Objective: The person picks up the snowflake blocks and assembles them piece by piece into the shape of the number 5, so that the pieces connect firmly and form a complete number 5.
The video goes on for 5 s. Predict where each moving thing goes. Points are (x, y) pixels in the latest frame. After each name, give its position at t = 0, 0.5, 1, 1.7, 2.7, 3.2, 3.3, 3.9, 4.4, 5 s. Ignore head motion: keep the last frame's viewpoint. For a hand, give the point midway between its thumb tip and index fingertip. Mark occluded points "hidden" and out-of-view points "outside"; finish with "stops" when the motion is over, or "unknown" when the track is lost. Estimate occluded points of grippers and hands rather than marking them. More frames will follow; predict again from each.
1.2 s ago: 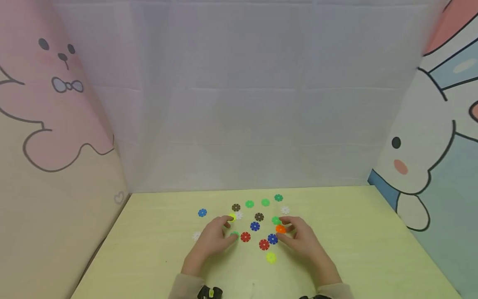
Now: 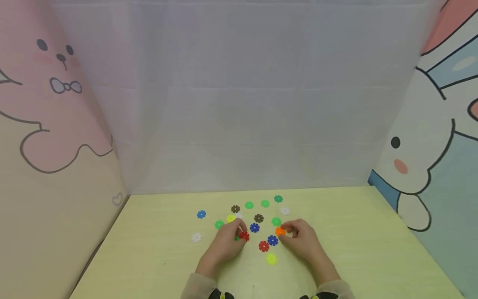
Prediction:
red snowflake block: (244, 237) (248, 228) (252, 230) (255, 233) (251, 223) stops
orange snowflake block: (280, 232) (266, 230) (266, 231) (263, 235) (257, 223) stops
dark blue snowflake block: (273, 241) (273, 241) (273, 241) (273, 241) (273, 241) (273, 241) (273, 241) (279, 239) (271, 226) (268, 227)
left hand: (244, 237) (248, 228) (252, 231) (254, 236) (250, 225) stops
right hand: (279, 233) (265, 229) (265, 229) (263, 233) (267, 228) (274, 238) (272, 239) (275, 241) (269, 224) (266, 226)

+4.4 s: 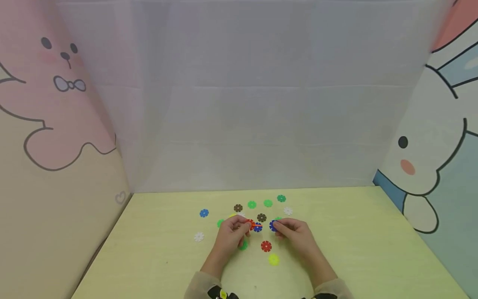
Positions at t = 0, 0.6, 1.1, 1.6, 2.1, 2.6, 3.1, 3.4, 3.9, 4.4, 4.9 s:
dark blue snowflake block: (273, 226) (271, 227) (268, 230) (268, 231) (267, 232) (267, 232) (267, 230) (267, 230) (263, 223) stops
right hand: (272, 224) (269, 226) (266, 228) (266, 229) (265, 232) (265, 230) (266, 230) (266, 230) (268, 235) (266, 243) (264, 246)

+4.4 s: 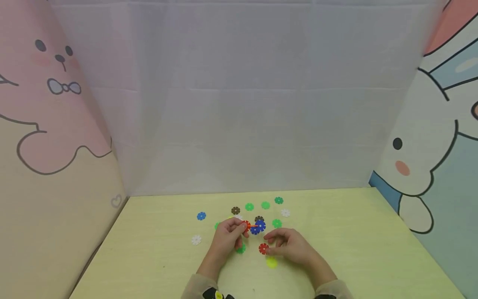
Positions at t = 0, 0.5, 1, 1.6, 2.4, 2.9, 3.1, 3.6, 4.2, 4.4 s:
red snowflake block: (264, 248) (264, 248) (261, 250) (269, 238) (275, 225) (274, 226) (274, 227) (273, 230) (271, 229) (269, 227)
right hand: (264, 245) (262, 248) (261, 251) (266, 241) (272, 228) stops

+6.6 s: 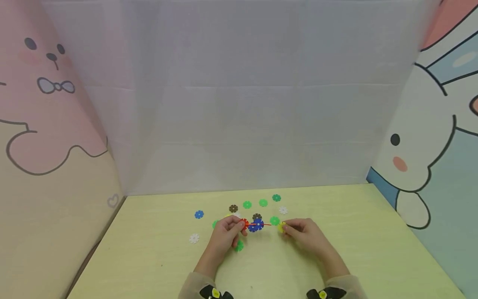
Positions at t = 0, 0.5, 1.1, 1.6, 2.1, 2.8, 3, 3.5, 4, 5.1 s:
red snowflake block: (244, 224) (244, 224) (243, 224) (244, 224) (243, 224) (243, 223) (243, 225) (242, 226) (246, 235) (238, 220)
orange snowflake block: (251, 224) (251, 224) (251, 224) (251, 225) (251, 224) (250, 223) (250, 225) (250, 225) (253, 231) (240, 213)
dark blue snowflake block: (258, 224) (258, 224) (258, 224) (259, 225) (258, 224) (257, 224) (258, 224) (257, 225) (260, 229) (241, 206)
red snowflake block: (267, 224) (267, 224) (266, 224) (267, 225) (266, 224) (265, 225) (266, 224) (265, 224) (267, 225) (243, 199)
yellow snowflake block: (282, 228) (278, 224) (276, 225) (274, 226) (274, 226) (271, 226) (271, 225) (271, 224) (272, 221) (244, 194)
right hand: (280, 229) (277, 225) (275, 224) (273, 225) (272, 225) (270, 227) (270, 226) (270, 223) (273, 219) (277, 223)

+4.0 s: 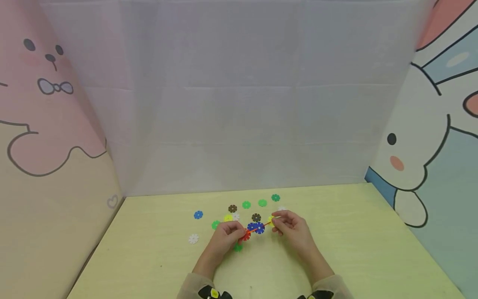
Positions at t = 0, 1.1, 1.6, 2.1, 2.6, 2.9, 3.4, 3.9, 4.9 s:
red snowflake block: (246, 235) (238, 220) stops
orange snowflake block: (252, 231) (239, 213) stops
dark blue snowflake block: (259, 228) (240, 206) stops
red snowflake block: (267, 224) (242, 198) stops
yellow snowflake block: (271, 221) (243, 194) (246, 195) (241, 193) (243, 195) stops
left hand: (245, 234) (235, 222) (232, 217) (235, 220) stops
right hand: (272, 219) (276, 223) (277, 223) (274, 221) (274, 224) (274, 226) (274, 227) (276, 230) (271, 220)

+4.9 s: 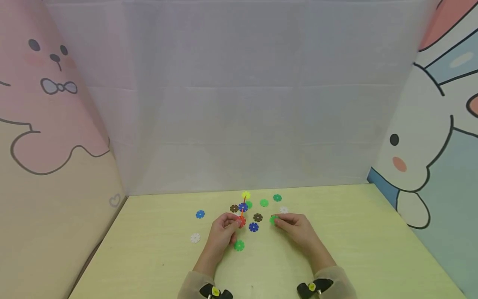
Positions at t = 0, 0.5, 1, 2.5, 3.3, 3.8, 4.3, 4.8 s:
red snowflake block: (241, 221) (241, 221) (242, 220) (248, 226) (249, 228) (249, 231) (249, 229) (243, 227)
orange snowflake block: (243, 214) (242, 214) (242, 213) (249, 218) (249, 221) (250, 223) (249, 222) (244, 218)
dark blue snowflake block: (243, 208) (242, 207) (243, 207) (249, 211) (251, 213) (250, 216) (250, 214) (244, 211)
red snowflake block: (244, 200) (244, 200) (245, 199) (250, 203) (251, 206) (249, 209) (251, 207) (244, 204)
green snowflake block: (274, 220) (269, 221) (262, 222) (257, 226) (258, 228) (256, 232) (256, 229) (251, 226)
left hand: (239, 220) (238, 220) (240, 220) (246, 226) (247, 229) (248, 234) (247, 231) (243, 227)
right hand: (273, 220) (269, 223) (261, 226) (258, 230) stops

